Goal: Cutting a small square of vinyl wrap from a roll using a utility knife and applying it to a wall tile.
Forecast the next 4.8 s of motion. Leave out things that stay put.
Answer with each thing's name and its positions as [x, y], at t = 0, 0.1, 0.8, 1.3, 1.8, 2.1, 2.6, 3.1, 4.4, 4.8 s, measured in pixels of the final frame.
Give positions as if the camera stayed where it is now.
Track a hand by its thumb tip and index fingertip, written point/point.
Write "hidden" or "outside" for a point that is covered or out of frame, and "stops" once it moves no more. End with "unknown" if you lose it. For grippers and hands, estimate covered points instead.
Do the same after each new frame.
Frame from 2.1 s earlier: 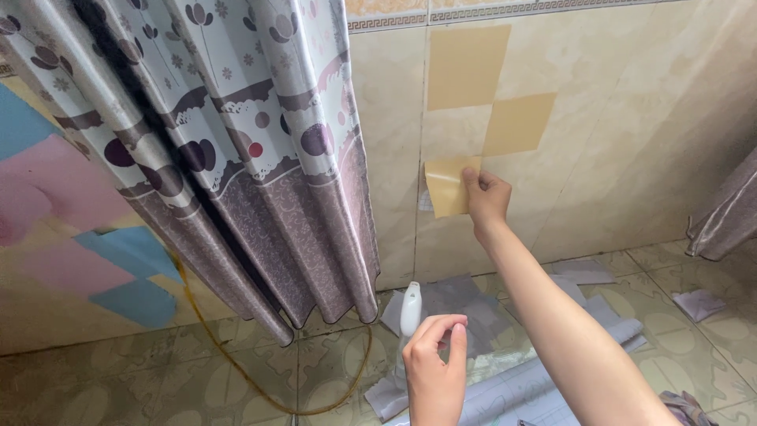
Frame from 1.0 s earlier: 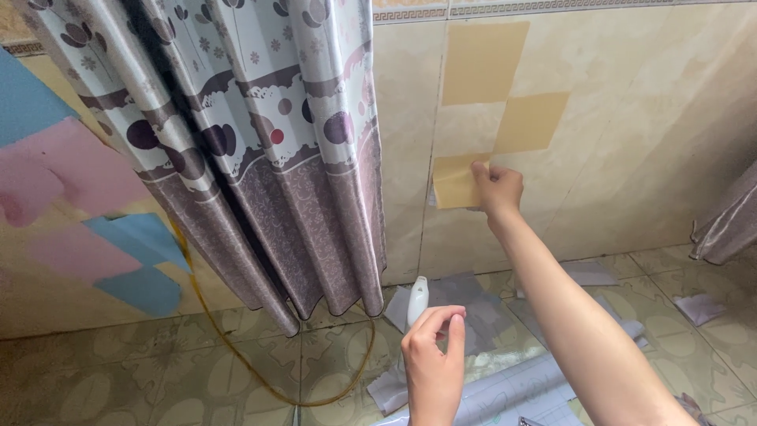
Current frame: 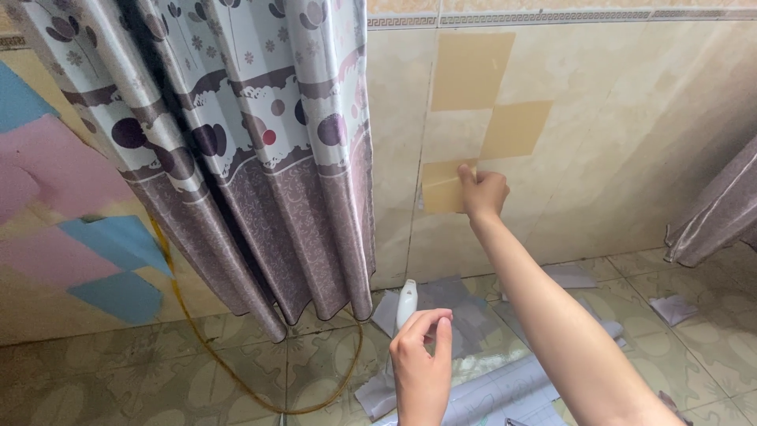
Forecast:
right hand: [464, 171]/[469, 194] [465, 170]/[469, 194] [464, 161]/[474, 198] [466, 163]/[470, 198] [462, 163]/[472, 198] [462, 166]/[477, 196] [463, 169]/[465, 176] [447, 166]/[456, 179] [429, 172]/[449, 184] [431, 173]/[454, 184]

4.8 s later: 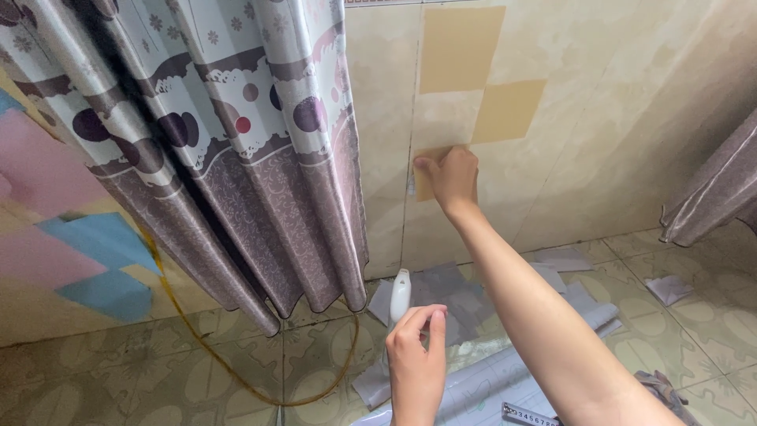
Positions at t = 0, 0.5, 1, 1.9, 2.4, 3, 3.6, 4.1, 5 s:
small yellow vinyl square: [427, 178] [429, 176] [428, 176] [420, 178] [425, 173] [487, 143] [543, 115] outside outside
left hand: [440, 317]/[445, 314] [438, 319]/[444, 316] [440, 321]/[446, 316] [440, 322]/[445, 317] [465, 338]/[469, 331] [481, 312]/[483, 293] [418, 158]/[457, 155] [427, 160]/[460, 158] outside/[556, 371]
right hand: [419, 161]/[443, 172] [418, 164]/[441, 173] [425, 156]/[447, 174] [426, 157]/[431, 163] [427, 166]/[429, 164] [428, 162]/[432, 163] [435, 174]/[437, 166] [613, 377]/[604, 358] outside

